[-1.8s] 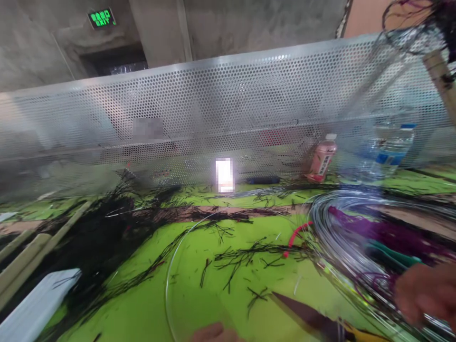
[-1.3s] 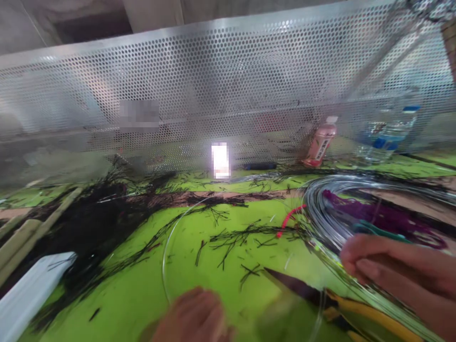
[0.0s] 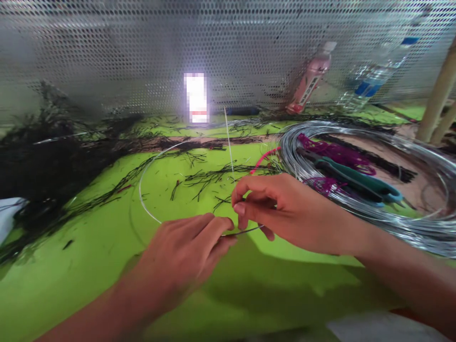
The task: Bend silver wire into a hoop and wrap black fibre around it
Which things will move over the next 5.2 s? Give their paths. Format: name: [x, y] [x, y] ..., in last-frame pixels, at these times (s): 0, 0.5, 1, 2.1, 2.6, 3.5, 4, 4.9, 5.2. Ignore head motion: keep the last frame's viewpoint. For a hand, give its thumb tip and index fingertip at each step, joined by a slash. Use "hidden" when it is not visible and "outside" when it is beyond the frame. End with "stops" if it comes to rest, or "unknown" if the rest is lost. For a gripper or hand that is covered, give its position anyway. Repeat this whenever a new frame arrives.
curved silver wire hoop: [140, 185] [135, 183] [101, 187] [81, 181] [81, 165] [70, 149] [99, 159] [132, 158] [137, 162]
short thin binding wire: [232, 169] [252, 173] [323, 116] [255, 201] [275, 216] [268, 231] [266, 232] [270, 222] [260, 220]
left hand: [229, 241]/[227, 235] [214, 239]/[226, 236] [197, 222]/[205, 220] [168, 223]/[177, 219] [127, 204]/[114, 199] [118, 196]/[106, 185] [127, 192]/[118, 175] [194, 245]/[214, 223] [196, 244]/[219, 231]
right hand: [235, 209]/[238, 217] [247, 197]/[251, 205] [328, 110]/[319, 118] [262, 198]/[256, 210] [276, 204]/[276, 214] [273, 220]/[270, 234] [270, 221]/[263, 231] [263, 215]/[262, 220] [260, 216]/[257, 223]

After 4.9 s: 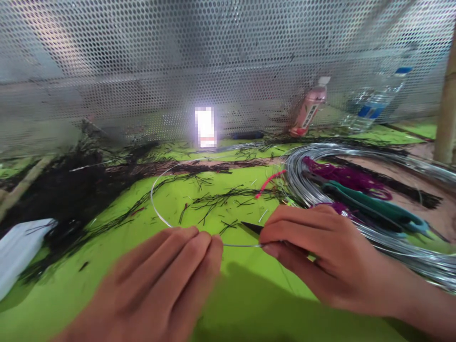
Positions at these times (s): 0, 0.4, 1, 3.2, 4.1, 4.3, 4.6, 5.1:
curved silver wire hoop: [152, 192] [155, 195] [162, 198] [76, 106] [38, 50] [53, 56] [85, 136] [134, 151]
short thin binding wire: [274, 255] [265, 251] hidden hidden hidden hidden hidden hidden
left hand: [201, 275]/[220, 254] [203, 274]/[224, 262] [198, 283]/[225, 268] [115, 152]/[105, 133] unknown
right hand: [267, 246]/[266, 252] [264, 247]/[262, 254] [263, 255]/[255, 262] [275, 247]/[265, 257] [283, 280]/[267, 295] [266, 275]/[261, 283] [263, 280]/[262, 288] [259, 156]/[252, 152]

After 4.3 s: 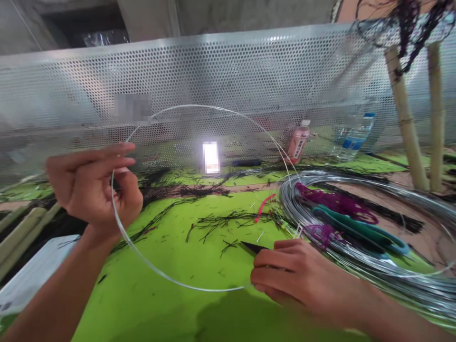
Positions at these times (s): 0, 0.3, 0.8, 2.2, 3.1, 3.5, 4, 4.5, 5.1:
curved silver wire hoop: [134, 131] [140, 172] [162, 179] [161, 186] [158, 184] [160, 182] [155, 121] [226, 165] [173, 286]
right hand: [260, 281]/[257, 289] [261, 291]/[260, 300] [257, 183]/[252, 180] [252, 166]/[253, 165] [264, 149]/[260, 147] [269, 129]/[268, 134] [276, 59]/[269, 65] [283, 86]/[272, 77] [310, 188]/[307, 204]

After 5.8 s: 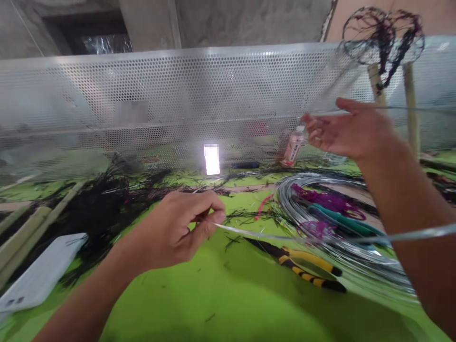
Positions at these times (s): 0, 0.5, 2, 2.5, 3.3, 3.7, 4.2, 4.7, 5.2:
curved silver wire hoop: [321, 241] [285, 124] [315, 153] [325, 153] [312, 146] [306, 152] [281, 167] [280, 178] [291, 171]
left hand: [215, 216]/[215, 223] [233, 188]/[246, 196] [255, 226]/[273, 230] [257, 222]/[260, 234] [254, 218]/[261, 215] [226, 222]/[244, 219] unknown
right hand: [332, 107]/[306, 121] [317, 127]/[282, 133] [357, 104]/[347, 107] [281, 182]/[277, 189] [300, 156]/[300, 166] [311, 138]/[310, 137] [287, 140]/[290, 144] [283, 143]/[284, 148] [299, 138]/[303, 134]

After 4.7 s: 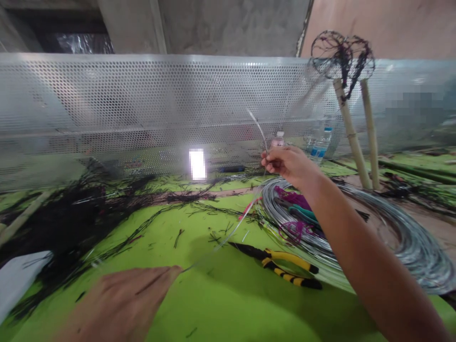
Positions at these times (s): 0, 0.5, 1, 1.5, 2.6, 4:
curved silver wire hoop: [262, 182] [269, 177] [267, 176] [248, 172] [255, 166] [239, 150]
right hand: [263, 149]/[264, 154] [276, 145]/[279, 141] [271, 146]/[273, 144] [227, 205]/[228, 211] [232, 208]/[243, 220] [251, 103]/[252, 104]

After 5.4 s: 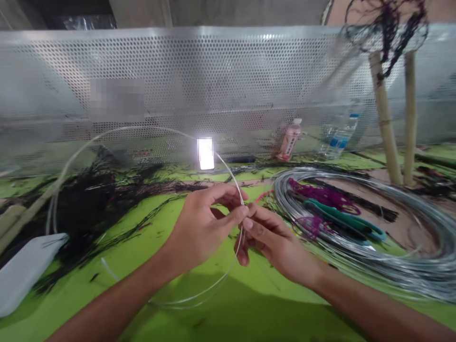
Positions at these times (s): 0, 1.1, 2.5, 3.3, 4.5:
curved silver wire hoop: [228, 167] [227, 190] [232, 183] [231, 196] [223, 170]
left hand: [249, 209]/[247, 208] [239, 219]/[241, 200] [161, 157]/[161, 154] [222, 184]/[227, 182] [249, 200]/[248, 185]
right hand: [243, 220]/[241, 231] [234, 220]/[230, 225] [241, 207]/[242, 219] [239, 207]/[236, 215] [252, 240]/[236, 235]

